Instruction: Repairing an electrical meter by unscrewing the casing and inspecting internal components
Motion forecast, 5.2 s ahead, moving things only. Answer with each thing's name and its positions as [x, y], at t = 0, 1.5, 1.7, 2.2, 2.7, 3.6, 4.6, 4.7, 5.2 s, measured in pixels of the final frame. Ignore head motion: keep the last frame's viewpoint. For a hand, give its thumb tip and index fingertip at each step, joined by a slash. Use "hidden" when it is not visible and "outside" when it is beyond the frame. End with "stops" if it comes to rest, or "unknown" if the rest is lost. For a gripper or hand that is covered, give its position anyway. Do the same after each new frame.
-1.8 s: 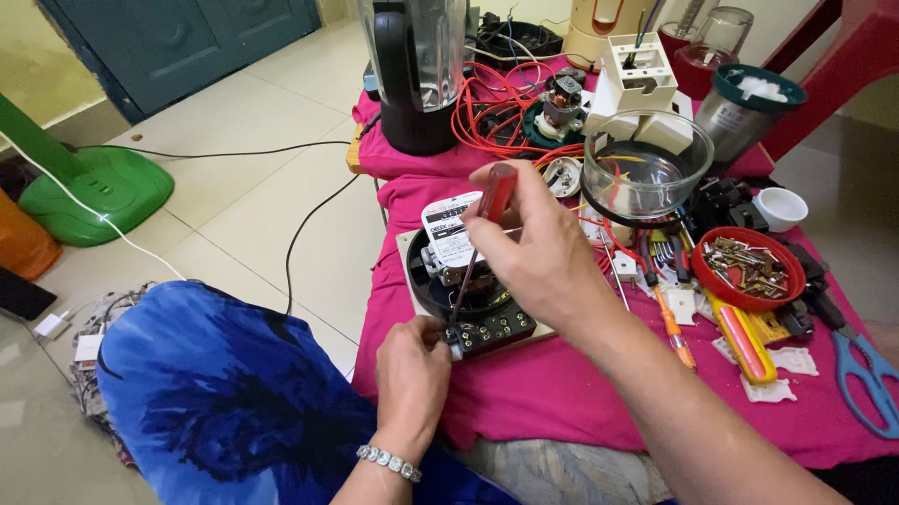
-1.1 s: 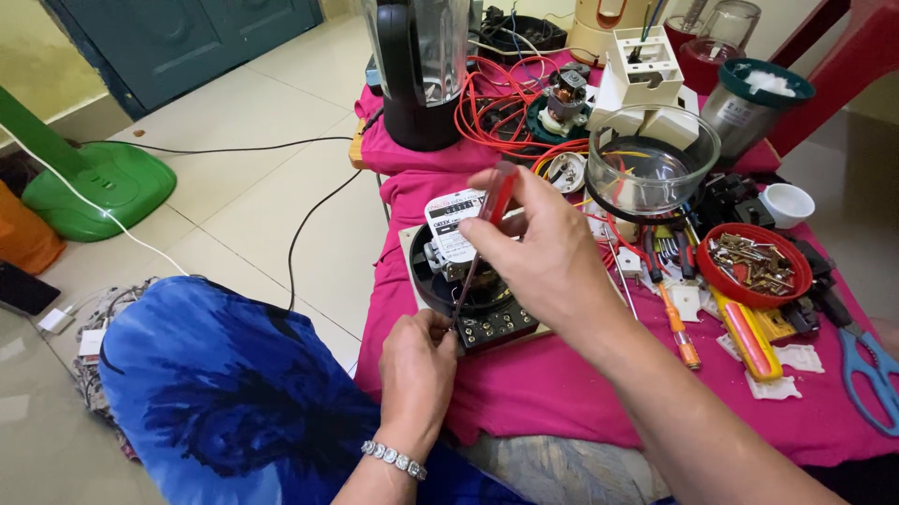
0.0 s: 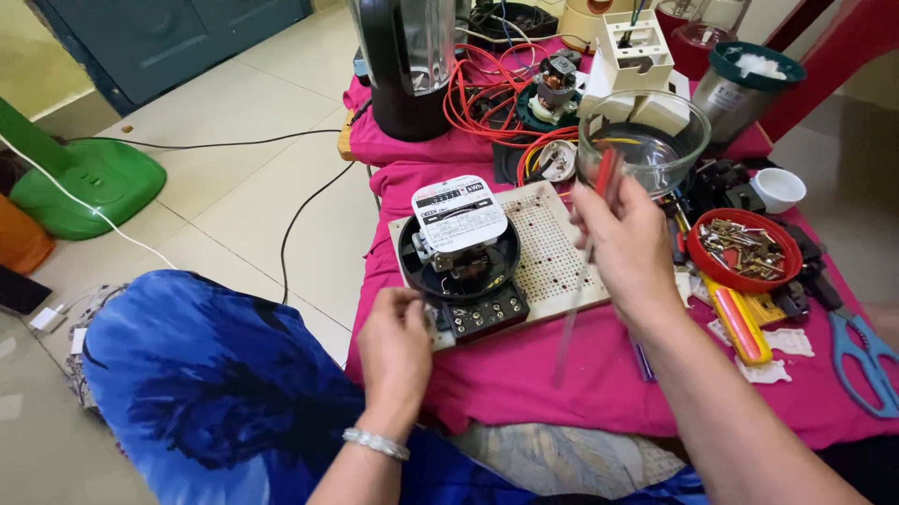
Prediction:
red-handled screwdriver: [589, 252] [563, 271] stops
small metal screw: hidden [559, 281] [571, 282] [732, 246] hidden hidden hidden hidden hidden
left hand: [415, 307]/[416, 299] [563, 292]/[553, 288] [573, 289]/[569, 283] [541, 305]/[544, 292] [542, 307]/[545, 298] stops
right hand: [581, 192]/[578, 186] [570, 278]/[554, 291] [583, 286]/[570, 280] [743, 251]/[755, 241] [789, 260]/[780, 246] [800, 261]/[768, 232] [813, 274]/[777, 264] [825, 280]/[778, 256] [819, 284]/[782, 260]

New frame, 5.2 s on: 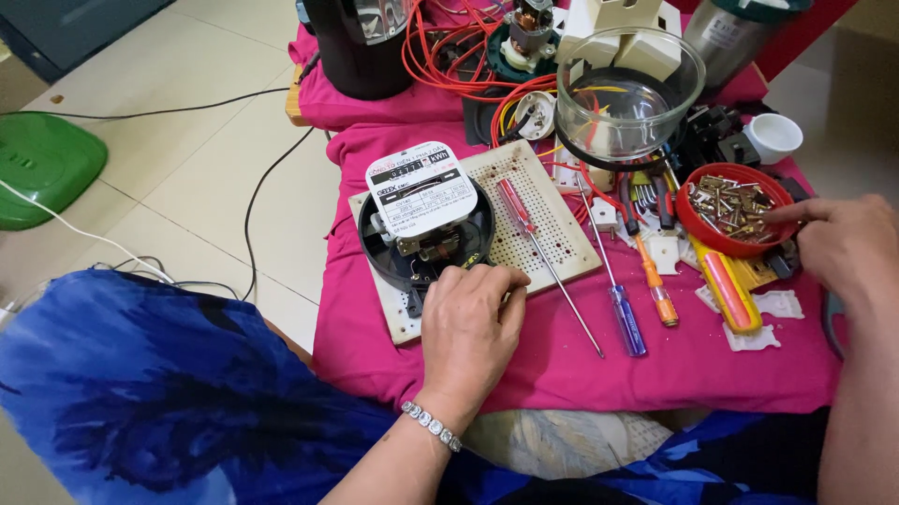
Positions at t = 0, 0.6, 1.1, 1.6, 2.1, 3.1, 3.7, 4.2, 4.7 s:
right hand: [821, 240]/[781, 214] [820, 224]/[775, 217] [816, 239]/[755, 222] [796, 232]/[740, 219] [800, 232]/[743, 219] [729, 231]/[729, 228] [737, 232]/[730, 222] [751, 211]/[754, 207] [707, 205]/[708, 191]

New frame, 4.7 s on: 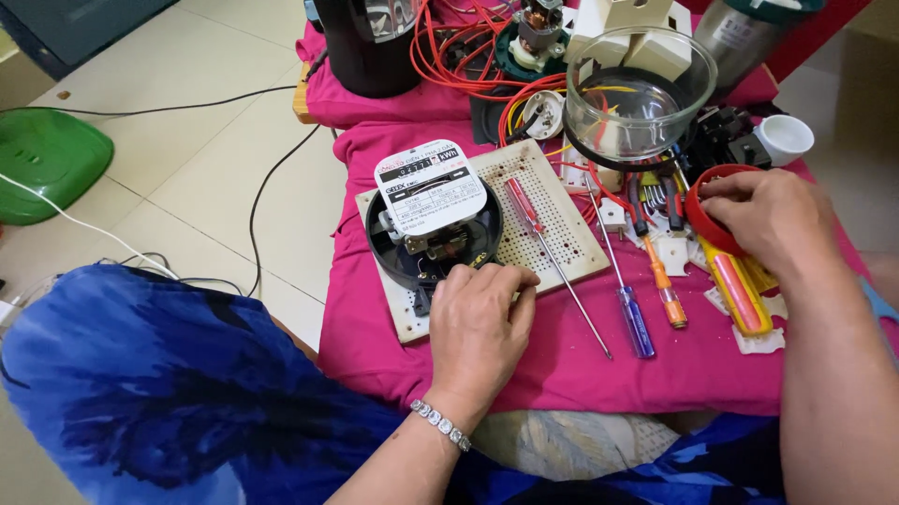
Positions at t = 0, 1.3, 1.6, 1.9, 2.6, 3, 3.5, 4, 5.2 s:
small metal screw: hidden hidden hidden [423, 286] [413, 291] [411, 295] [419, 304] [413, 301] hidden
left hand: [527, 291]/[527, 285] [373, 300]/[366, 283] [382, 298]/[377, 279] [433, 299]/[426, 275] [411, 300]/[401, 290] [414, 305]/[409, 294] [421, 313]/[416, 300] [409, 316]/[409, 299] [415, 312]/[417, 298]
right hand: [714, 208]/[716, 193] [519, 246]/[511, 239] [432, 302]/[429, 290] [424, 290]/[426, 280] [485, 263]/[482, 258] [484, 268]/[479, 261] stops

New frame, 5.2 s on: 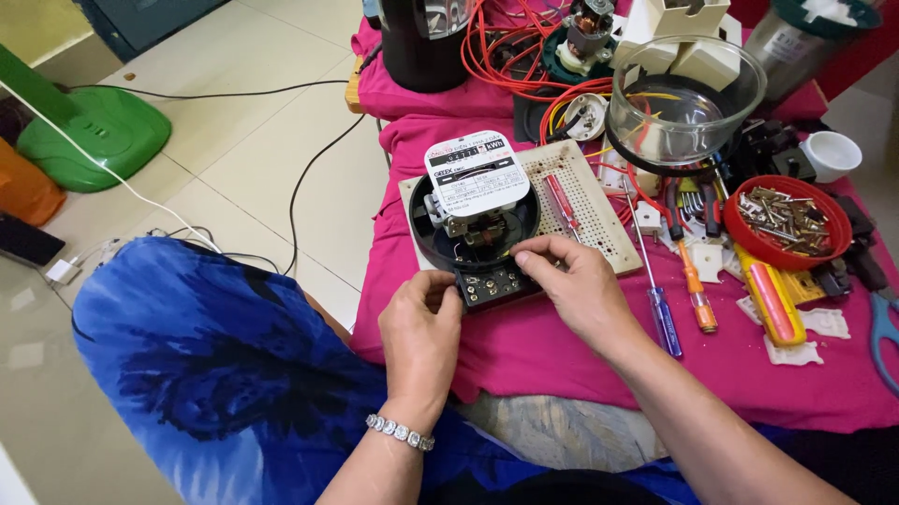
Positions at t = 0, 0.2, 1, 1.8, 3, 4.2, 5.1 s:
left hand: [453, 294]/[456, 282] [454, 288]/[455, 281] [451, 290]/[449, 282] [451, 292]/[450, 290] [452, 298]/[451, 288] [530, 266]/[520, 264] [545, 281]/[545, 267]
right hand: [520, 262]/[516, 255] [521, 262]/[515, 255] [528, 261]/[517, 257] [527, 262]/[517, 258] [529, 262]/[518, 258] [538, 273]/[526, 263] [811, 231]/[792, 220]

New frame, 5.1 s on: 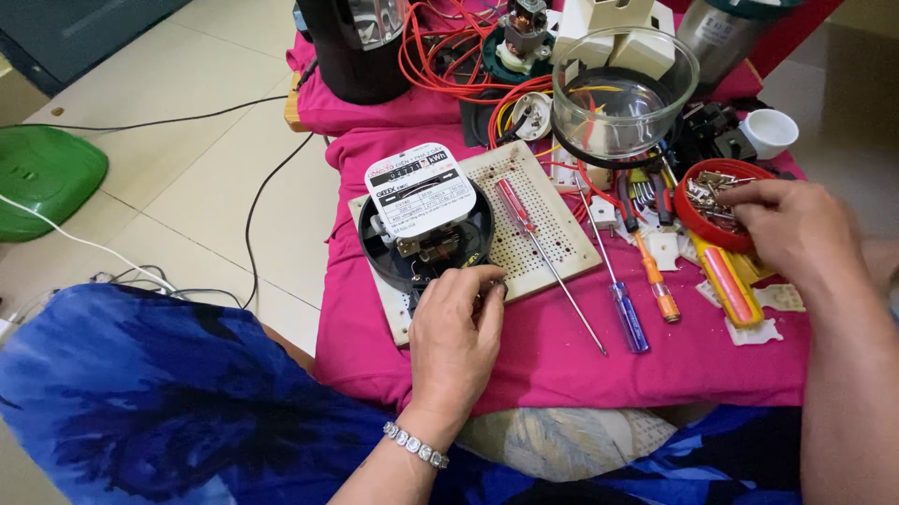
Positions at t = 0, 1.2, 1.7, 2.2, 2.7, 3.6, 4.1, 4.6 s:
right hand: [750, 212]/[732, 203] [712, 218]/[714, 208] [711, 224]/[710, 206] [705, 215]/[719, 214] [731, 212]/[734, 213] [777, 213]/[733, 213] [783, 210]/[741, 200] [774, 198]/[747, 185]

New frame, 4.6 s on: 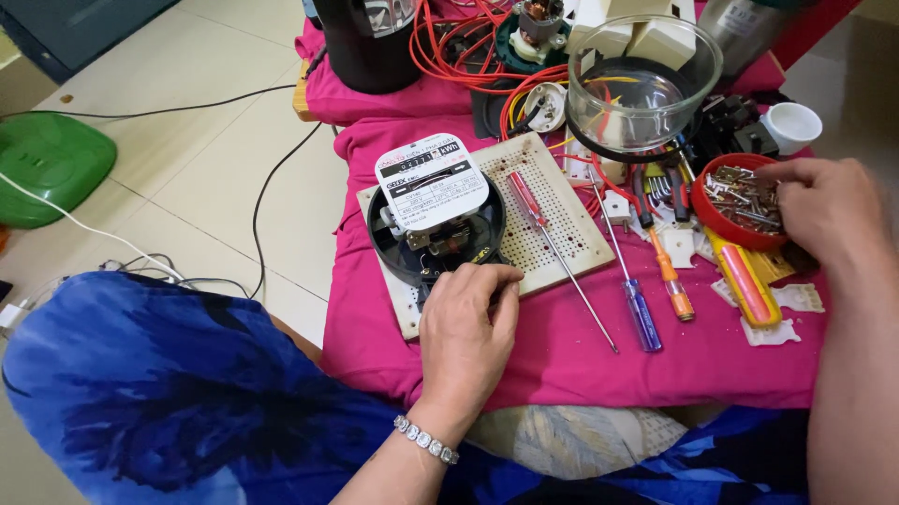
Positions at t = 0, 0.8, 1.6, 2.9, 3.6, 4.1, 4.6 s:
small metal screw: hidden [753, 165] [469, 266] hidden hidden hidden hidden
left hand: [511, 291]/[512, 282] [510, 290]/[512, 282] [474, 279]/[464, 252] [414, 305]/[420, 295] [420, 309]/[421, 290] [420, 307]/[420, 297] [419, 301]/[416, 295]
right hand: [800, 194]/[771, 180] [765, 174]/[768, 156] [483, 272]/[471, 260] [511, 266]/[499, 252] [512, 266]/[497, 255] [511, 265]/[496, 254] [516, 268]/[503, 258]

